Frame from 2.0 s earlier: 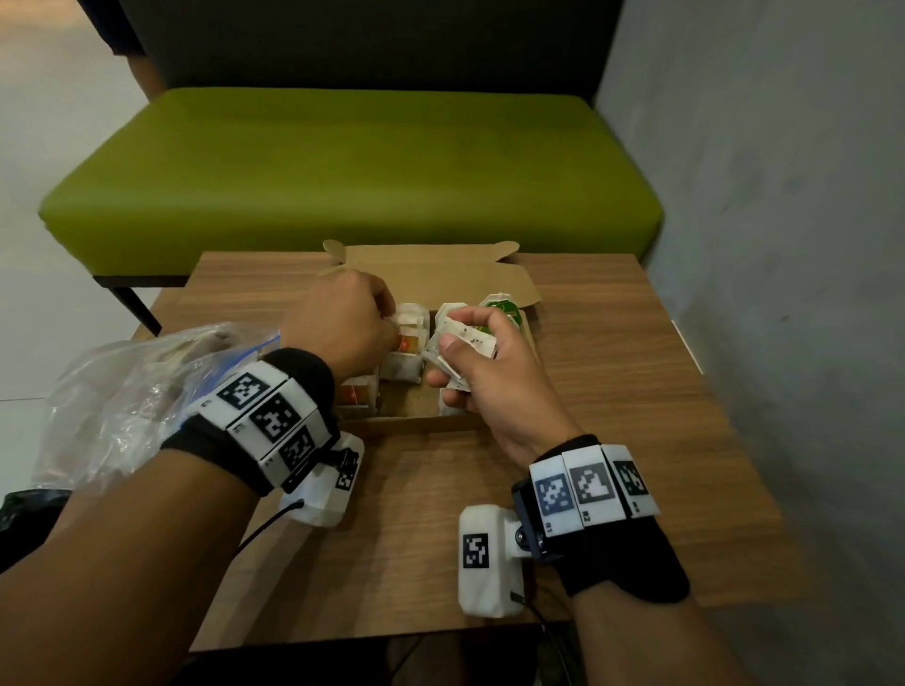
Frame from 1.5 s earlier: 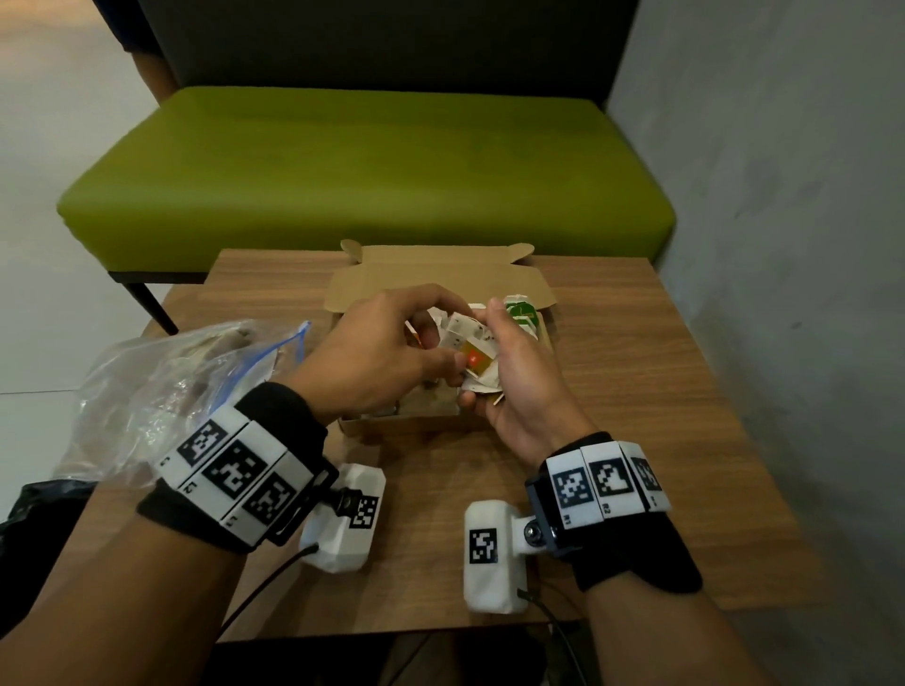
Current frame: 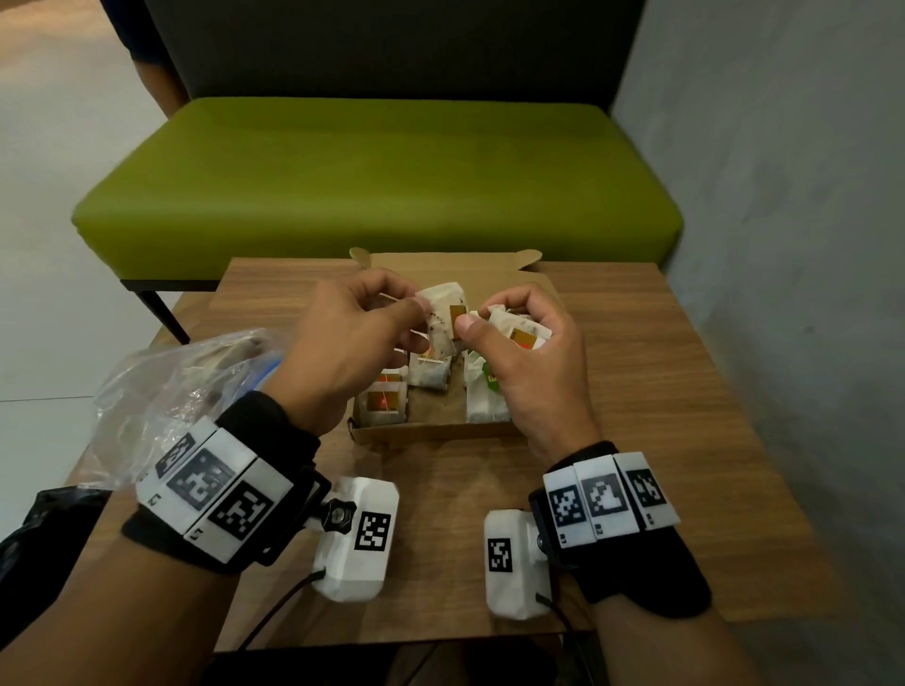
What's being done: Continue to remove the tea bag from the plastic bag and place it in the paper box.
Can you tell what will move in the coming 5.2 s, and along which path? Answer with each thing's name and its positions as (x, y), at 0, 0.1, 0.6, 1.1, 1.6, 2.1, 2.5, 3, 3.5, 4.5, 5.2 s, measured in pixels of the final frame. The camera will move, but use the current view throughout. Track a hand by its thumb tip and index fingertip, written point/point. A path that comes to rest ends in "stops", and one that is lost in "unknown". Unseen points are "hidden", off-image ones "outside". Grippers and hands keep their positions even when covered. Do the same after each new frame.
orange-tag tea bag: (441, 314) (440, 312) (433, 299) (381, 275) (378, 270) (433, 305) (456, 342) (441, 347) (437, 343) (444, 335) (435, 372)
small bunch of tea bags: (519, 331) (526, 328) (502, 339) (505, 344) (496, 354) (494, 354) (520, 334) (527, 343) (515, 331) (495, 359) (518, 357)
left hand: (425, 302)/(427, 306) (421, 296)/(423, 302) (415, 286)/(415, 290) (358, 265)/(362, 270) (347, 252)/(350, 255) (418, 271)/(417, 280) (456, 312)/(454, 324) (441, 320)/(435, 324) (434, 300)/(432, 308) (439, 325)/(440, 306) (425, 345)/(430, 345)
right hand: (465, 318)/(484, 320) (473, 314)/(487, 317) (446, 322)/(454, 332) (456, 345)/(461, 354) (448, 360)/(454, 361) (445, 358)/(452, 360) (469, 331)/(470, 328) (479, 323)/(475, 313) (458, 326)/(471, 324) (447, 351)/(454, 346) (490, 308)/(480, 343)

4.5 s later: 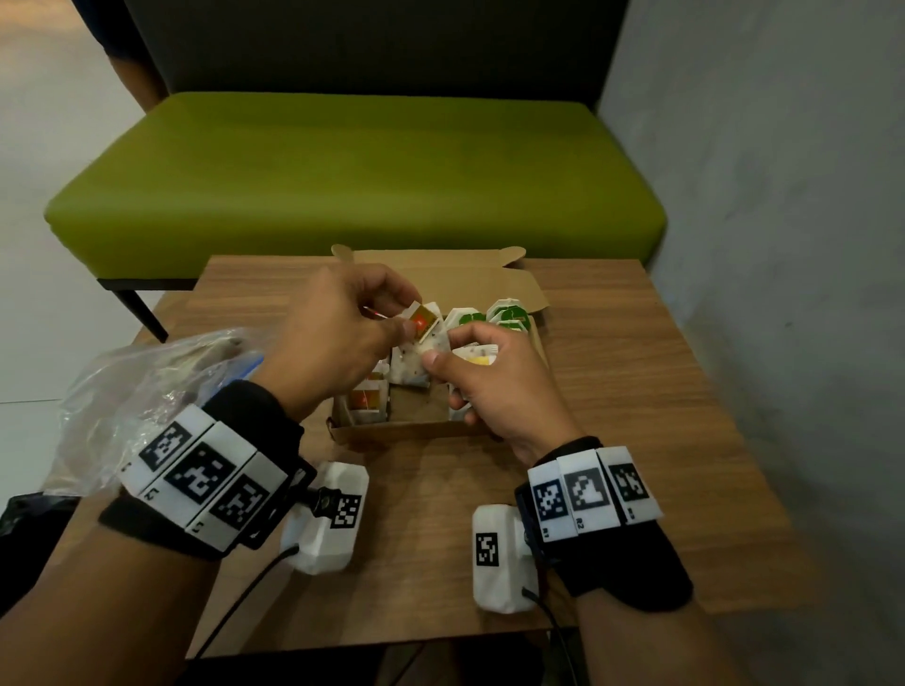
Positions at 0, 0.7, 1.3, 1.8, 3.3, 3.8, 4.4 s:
orange-tag tea bag: (423, 332) (415, 370) (422, 345) stops
orange-tag tea bag: hidden hidden (463, 351) (437, 323) (418, 378) (411, 381) (411, 381)
orange-tag tea bag: hidden hidden hidden hidden hidden (472, 360) (450, 354)
small bunch of tea bags: (477, 356) (499, 354) (475, 376) (472, 385) hidden hidden hidden
left hand: (420, 323)/(419, 303) (407, 343)/(412, 343) (461, 354)/(471, 310) (442, 328)/(436, 321) (425, 360)/(416, 344) (451, 285)/(435, 303) (451, 351)/(433, 347)
right hand: (427, 349)/(435, 344) (471, 305)/(461, 340) (460, 334)/(440, 324) (440, 332)/(421, 336) (423, 379)/(409, 383) (499, 282)/(439, 320) (463, 289)/(417, 315)

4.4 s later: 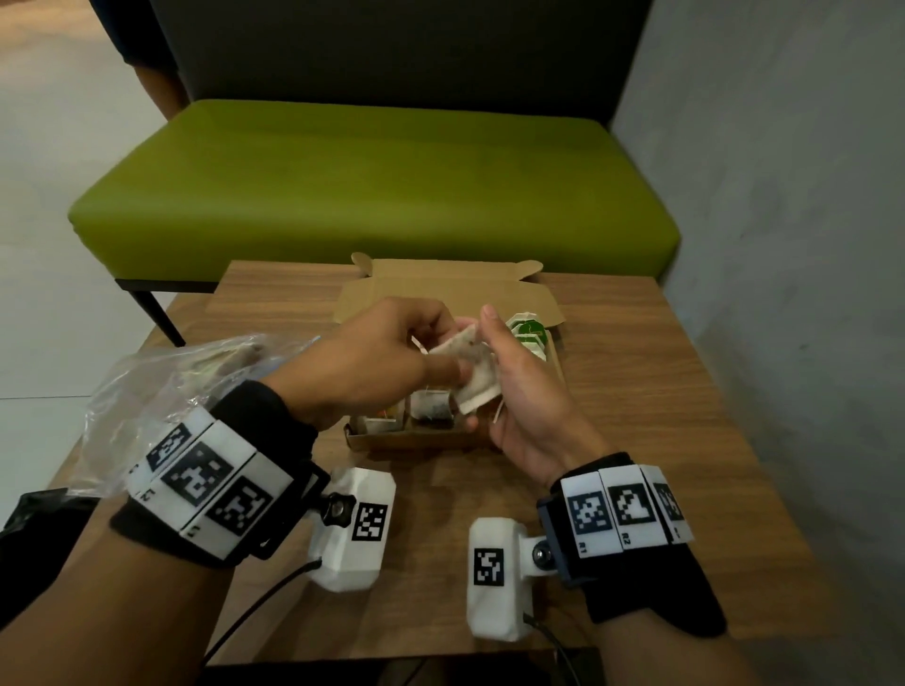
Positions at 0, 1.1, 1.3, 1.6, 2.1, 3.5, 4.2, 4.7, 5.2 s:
orange-tag tea bag: (471, 368) (459, 333) (458, 333) (469, 325) (456, 314) (451, 303) (454, 294) (458, 342) (446, 342)
left hand: (473, 365)/(454, 360) (450, 328)/(450, 328) (458, 301)/(461, 303) (464, 307)/(464, 300) (474, 318)/(469, 264) (434, 262)/(448, 284) (439, 259)/(458, 280) (465, 297)/(461, 330) (446, 305)/(452, 324)
right hand: (486, 304)/(437, 327) (462, 341)/(468, 337) (467, 336)/(471, 328) (467, 341)/(462, 332) (461, 337)/(456, 335) (432, 352)/(421, 380) (437, 339)/(435, 378) (488, 310)/(475, 312) (462, 332)/(476, 314)

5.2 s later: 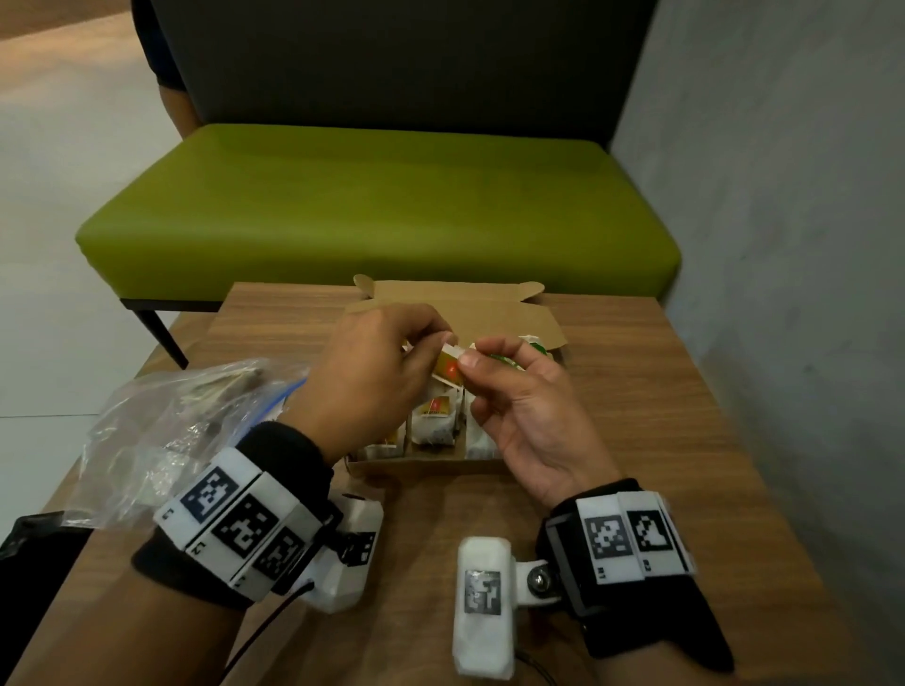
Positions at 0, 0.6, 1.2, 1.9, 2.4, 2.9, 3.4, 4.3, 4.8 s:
clear zip plastic bag: (170, 429) (170, 429) (170, 429) (170, 429) (170, 429) (170, 429) (77, 523) (139, 515) (154, 497)
orange-tag tea bag: (447, 368) (440, 369) (442, 415) (439, 412) (433, 418) stops
left hand: (447, 331)/(453, 349) (451, 341)/(464, 331) (438, 408)/(444, 406) (426, 409)/(439, 393) (443, 334)/(415, 308) (160, 341)/(139, 329) (175, 453)/(211, 407) (202, 442)/(221, 421) (214, 406)/(199, 443)
right hand: (463, 358)/(477, 340) (454, 355)/(471, 346) (447, 400)/(458, 397) (423, 433)/(438, 461) (417, 412)/(430, 439) (265, 450)/(262, 469) (248, 483)/(225, 468) (269, 435)/(266, 448) (241, 449)/(245, 428)

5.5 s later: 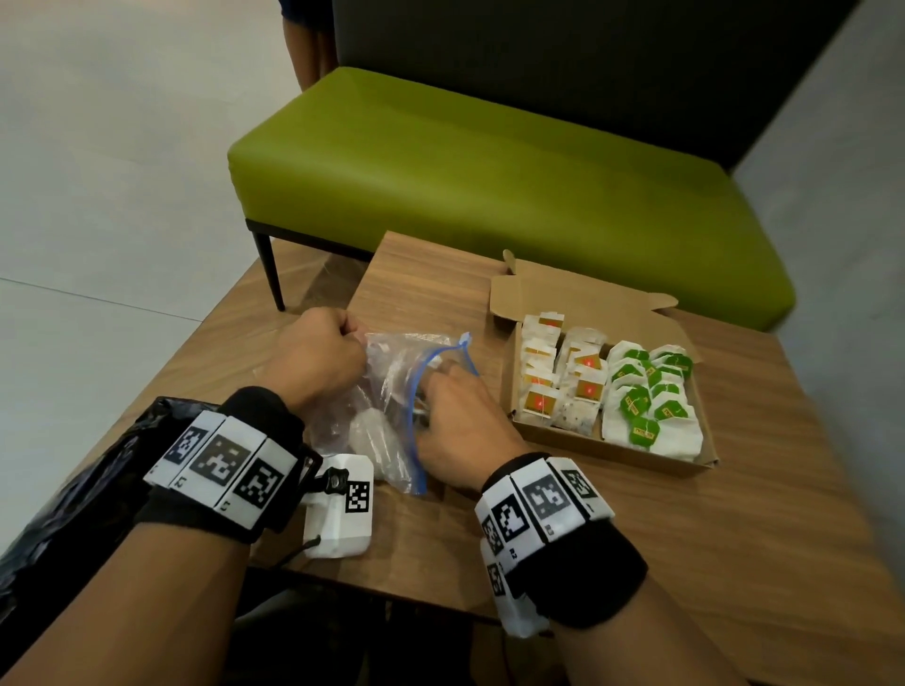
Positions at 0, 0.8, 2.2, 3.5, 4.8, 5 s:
clear zip plastic bag: (385, 407) (398, 374) (458, 362) stops
handful of tea bags: hidden (487, 329) (669, 424) (638, 489) (617, 467) (619, 465)
orange-tag tea bag: hidden hidden (617, 327) (591, 361) (588, 380) (586, 381)
left hand: (360, 328)/(371, 346) (350, 301)/(353, 318) (599, 304)/(600, 305) (589, 335)/(596, 338) (581, 367)/(594, 362) (578, 369)/(587, 366)
right hand: (402, 423)/(398, 382) (443, 325)/(460, 345) (638, 376)/(649, 391) (597, 416)/(585, 424) (587, 411)/(583, 409) (588, 408)/(590, 410)

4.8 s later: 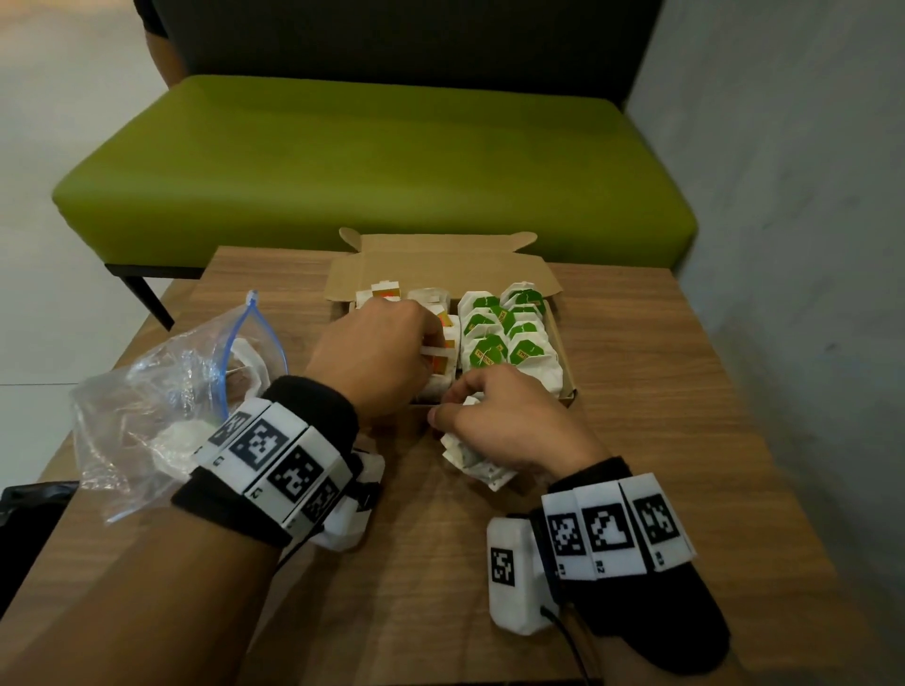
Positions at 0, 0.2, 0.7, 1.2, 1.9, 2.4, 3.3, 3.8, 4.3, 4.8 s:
handful of tea bags: (475, 460) (478, 458) (478, 458) (473, 463) (504, 359) (489, 348) (504, 349) (485, 362) (500, 330) (494, 331)
white speckled tea bag: hidden hidden hidden hidden hidden hidden (444, 296) (460, 272) (462, 290) (448, 286)
left hand: (425, 355)/(444, 345) (425, 358)/(437, 352) (444, 378)/(439, 353) (431, 367)/(431, 345) (550, 415)/(498, 355) (485, 321)/(481, 313) (437, 279)/(439, 280) (439, 278)/(465, 287) (444, 282)/(446, 293) (447, 265)/(445, 261)
right hand: (428, 406)/(434, 402) (431, 402)/(441, 402) (428, 401)/(439, 406) (420, 406)/(425, 393) (519, 294)/(490, 316) (480, 297)/(479, 294) (503, 279)/(485, 294) (449, 283)/(448, 292) (453, 311)/(444, 288) (440, 304)/(432, 298)

